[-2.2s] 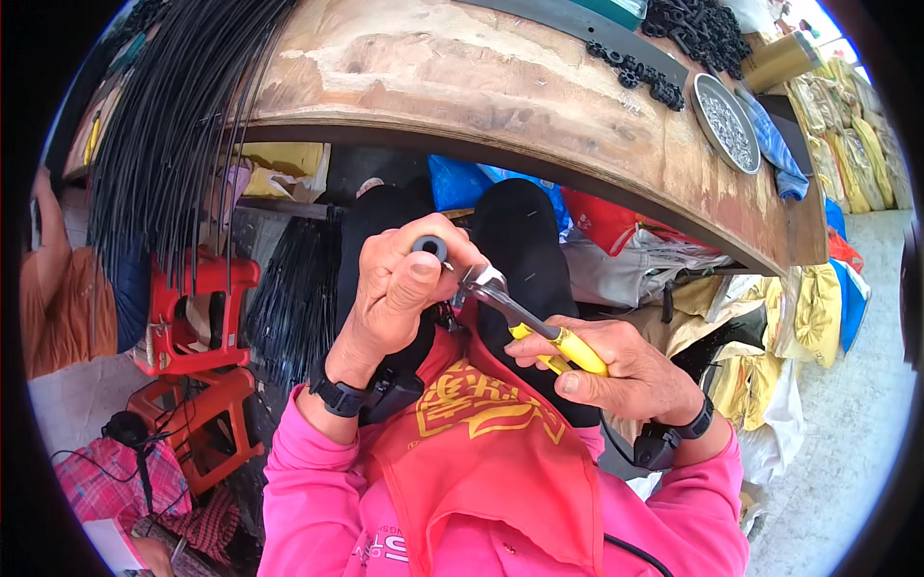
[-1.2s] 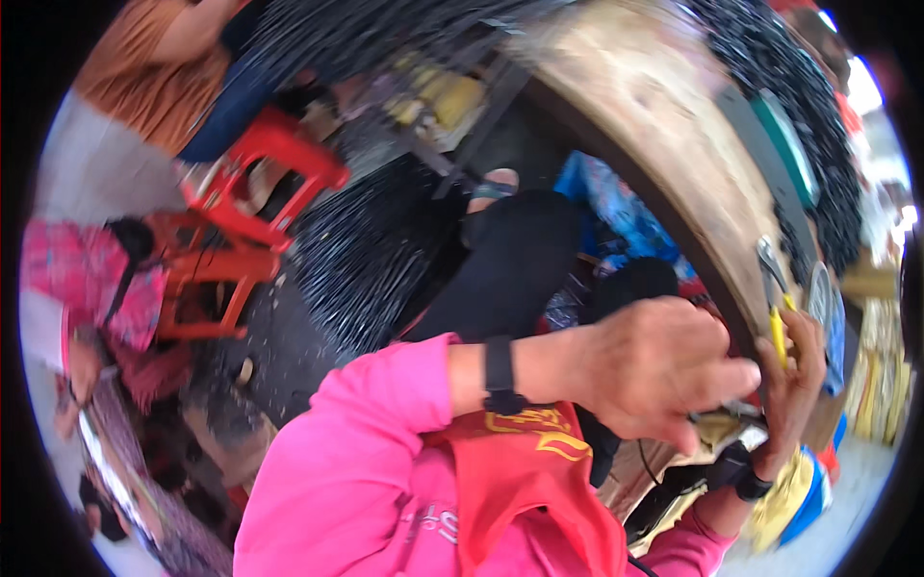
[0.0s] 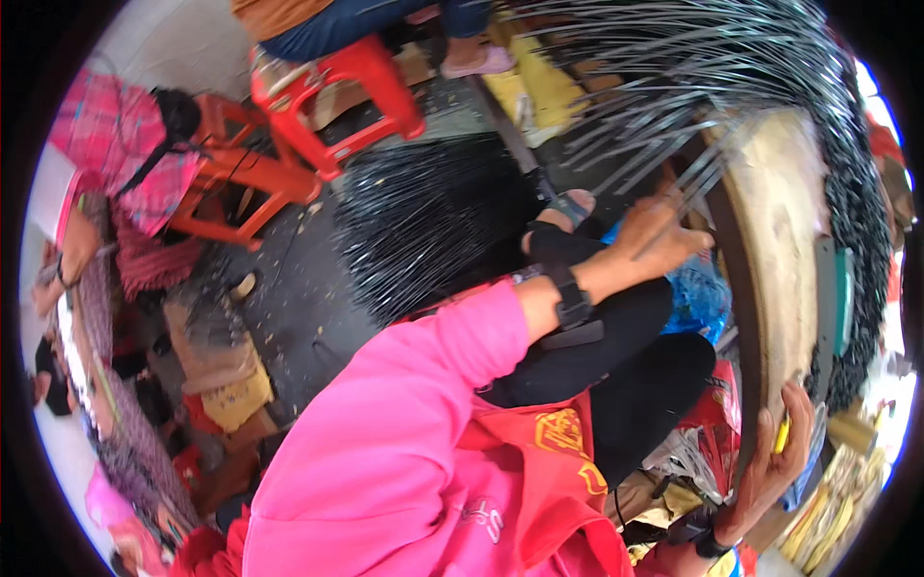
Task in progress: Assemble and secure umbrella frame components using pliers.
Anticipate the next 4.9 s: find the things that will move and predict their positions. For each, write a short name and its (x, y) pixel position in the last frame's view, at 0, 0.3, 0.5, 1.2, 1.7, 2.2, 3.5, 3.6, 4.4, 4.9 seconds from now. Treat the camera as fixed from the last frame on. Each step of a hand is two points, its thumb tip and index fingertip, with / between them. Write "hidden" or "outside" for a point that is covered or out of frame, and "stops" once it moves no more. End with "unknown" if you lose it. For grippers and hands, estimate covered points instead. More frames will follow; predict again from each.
bunch of black umbrella ribs: hidden hidden hidden (721, 99) (729, 110) (745, 168) (751, 210) (756, 219) (797, 224) (767, 206)
left hand: (692, 242)/(670, 221) (697, 212)/(672, 191) (712, 169)/(693, 170) (704, 309)/(698, 290) (815, 112)/(816, 102) (785, 136)/(779, 95) (778, 112)/(787, 97) (780, 114)/(794, 103) (753, 188)/(734, 152) (768, 155)/(745, 151)
right hand: (769, 412)/(786, 390) (781, 325)/(786, 317) (776, 198)/(762, 219) (757, 87)/(750, 96) (767, 97)/(762, 106) (786, 138)/(777, 147) (780, 141)/(781, 165) (786, 153)/(782, 169) (835, 159)/(831, 161) (815, 144)/(807, 146)

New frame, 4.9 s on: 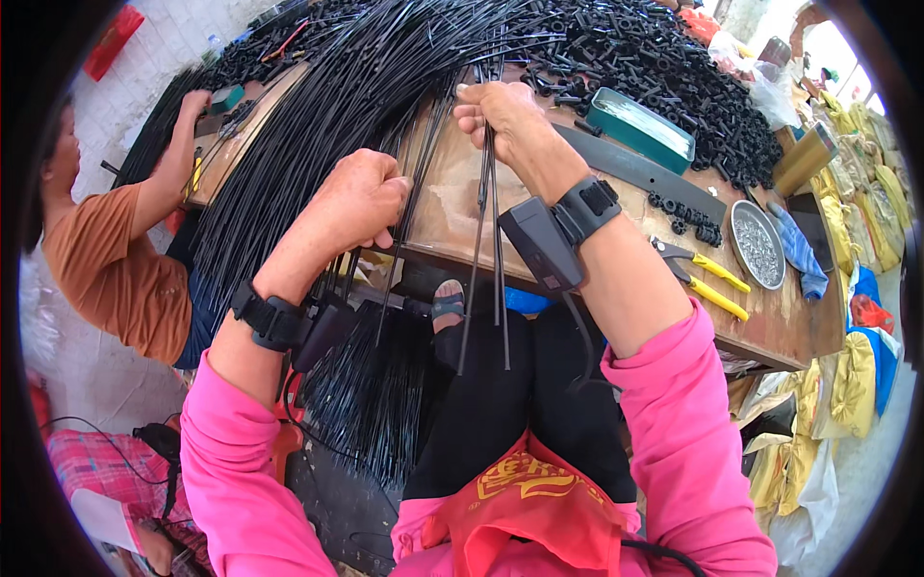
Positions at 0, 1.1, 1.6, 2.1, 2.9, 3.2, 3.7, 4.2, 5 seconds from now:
bunch of black umbrella ribs: (488, 180) (365, 164) (349, 124) (392, 63) (568, 144) (451, 138) (442, 149) (450, 179) (450, 179)
left hand: (405, 186)/(392, 208) (326, 195)/(340, 177) (297, 126)/(330, 95) (326, 76)/(359, 50) (435, 214)/(445, 181) (425, 226)/(410, 164) (394, 255)/(389, 190) (389, 278)/(370, 229) (323, 197)/(321, 190)
right hand: (460, 92)/(462, 102) (408, 138)/(426, 150) (389, 151)/(397, 148) (434, 109)/(430, 118) (560, 146)/(570, 170) (438, 174)/(435, 187) (502, 136)/(532, 149) (603, 66)/(620, 51) (710, 33)/(727, 39)

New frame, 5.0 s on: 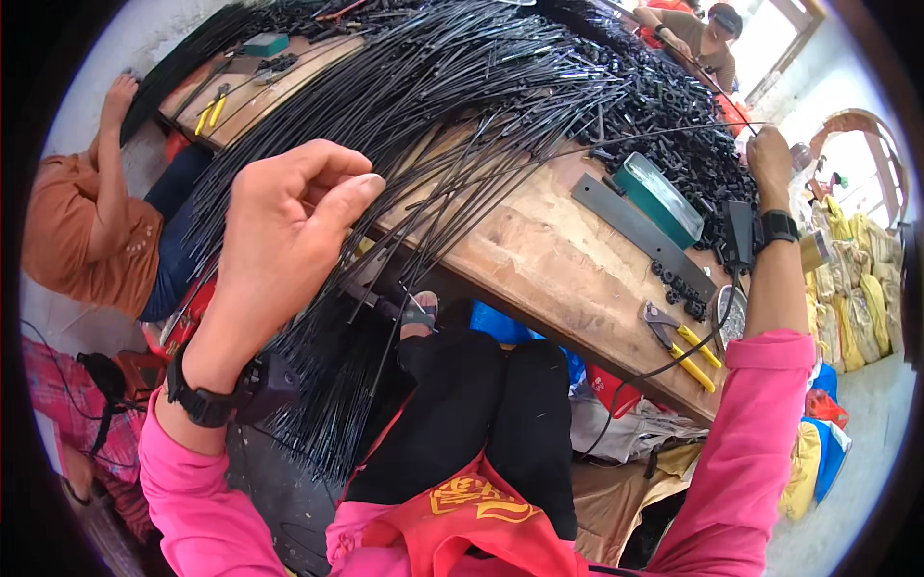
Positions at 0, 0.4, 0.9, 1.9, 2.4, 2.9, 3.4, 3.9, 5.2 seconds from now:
bunch of black umbrella ribs: (462, 195) (507, 170) (487, 174) (507, 189) (511, 188) (482, 197) (501, 175) (510, 190) (521, 212)
left hand: (372, 179)/(367, 171) (526, 178)/(520, 139) (473, 137)/(460, 135) (388, 132)/(404, 151) (399, 188)/(397, 173) (382, 226)/(377, 186) (375, 188)/(382, 177) (442, 190)/(443, 192) (477, 183)/(469, 189)
right hand: (746, 127)/(759, 135) (738, 116)/(745, 120) (785, 158)/(785, 155) (726, 117)/(728, 106) (586, 128)/(605, 144) (554, 135)/(565, 145) (521, 95)/(517, 124) (518, 130)/(521, 143) (517, 142)/(516, 155)

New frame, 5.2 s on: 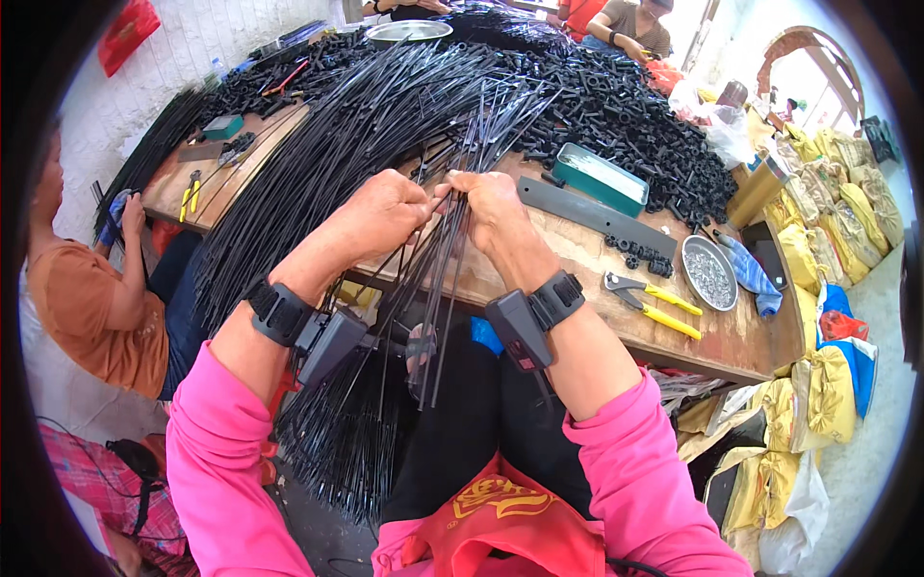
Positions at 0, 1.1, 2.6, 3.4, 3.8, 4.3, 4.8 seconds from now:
bunch of black umbrella ribs: (453, 224) (625, 140) (627, 244) (668, 213) (570, 247) (529, 238) (523, 240)
left hand: (420, 210)/(416, 217) (454, 242)/(424, 209) (492, 228)/(490, 174) (474, 217)/(473, 207) (482, 222)/(473, 204) (500, 237)/(489, 205) (494, 241)/(489, 217)
right hand: (450, 165)/(452, 177) (590, 53)/(580, 64) (601, 177)/(591, 187) (625, 138)/(632, 163) (536, 225)/(540, 229) (536, 219)/(539, 242) (551, 206)/(557, 224)

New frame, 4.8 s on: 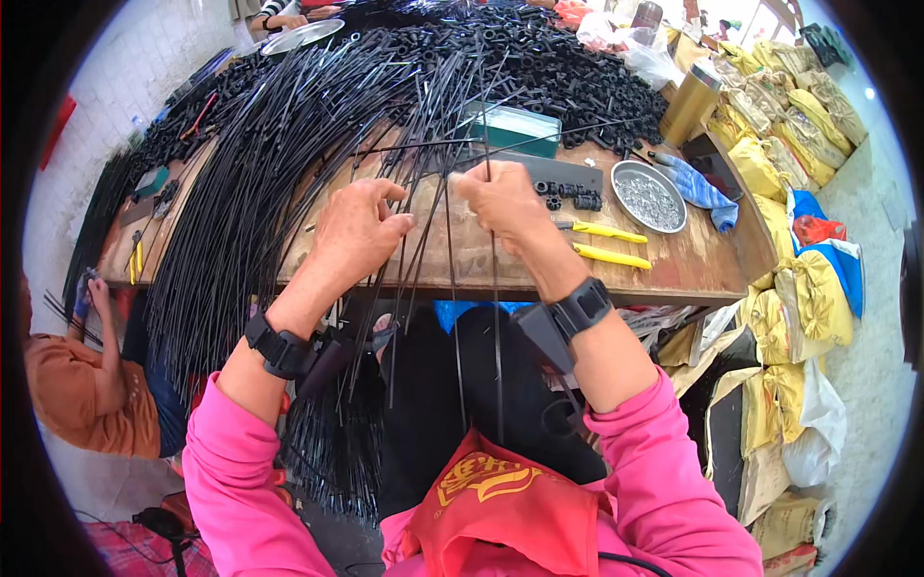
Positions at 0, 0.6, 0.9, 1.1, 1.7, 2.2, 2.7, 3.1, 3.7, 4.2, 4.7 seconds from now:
bunch of black umbrella ribs: (422, 209) (389, 224) stops
few thin black umbrella ribs: (494, 260) (491, 229) (498, 243) (498, 243) (460, 309) (468, 282) (366, 415) (290, 490) (133, 501) (266, 131) hidden
left hand: (402, 217)/(395, 195) (362, 285)/(354, 260) (309, 377)/(303, 344) (285, 467)/(264, 427) (479, 452)/(485, 448) (522, 442)/(521, 402) (387, 546)/(415, 553) outside unknown
right hand: (455, 167)/(467, 183) (470, 166)/(472, 175) (476, 175)/(475, 190) (474, 181)/(468, 179) (463, 236)/(455, 224) (455, 286)/(450, 266) (410, 473)/(394, 441) (412, 428)/(410, 425) (421, 378)/(418, 384) (498, 331)/(485, 337) (419, 193)/(423, 203)

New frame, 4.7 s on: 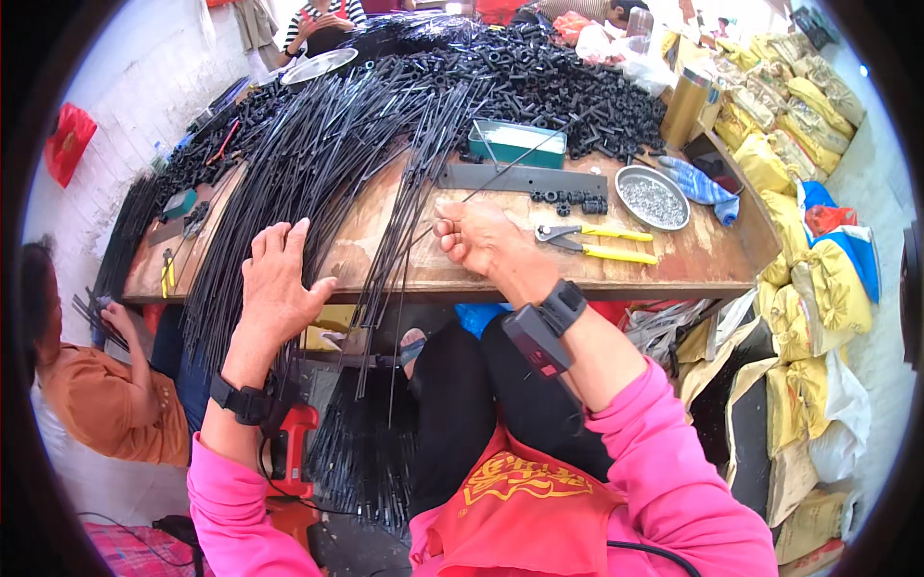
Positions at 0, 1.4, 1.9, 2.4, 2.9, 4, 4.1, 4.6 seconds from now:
bunch of black umbrella ribs: (407, 213) (392, 230) (425, 222) (452, 224) (448, 214) (450, 214) (445, 214) (442, 238)
single black umbrella rib: hidden hidden hidden hidden (322, 233) (376, 173) hidden hidden
few hinged black umbrella ribs: hidden hidden hidden hidden hidden hidden (480, 187) (510, 171)
left hand: (318, 277)/(297, 221) (411, 348)/(342, 277) (450, 365)/(393, 289) (337, 233)/(324, 212) (328, 247)/(342, 229) (389, 194)/(383, 177) (392, 198)/(385, 184) (450, 205)/(443, 193)
right hand: (436, 209)/(440, 218) (405, 251)/(427, 271) (399, 195)/(438, 194) (440, 188)/(446, 184) (438, 192)/(451, 192) (465, 169)/(488, 160) (478, 164)/(494, 167) (504, 134)/(517, 149)

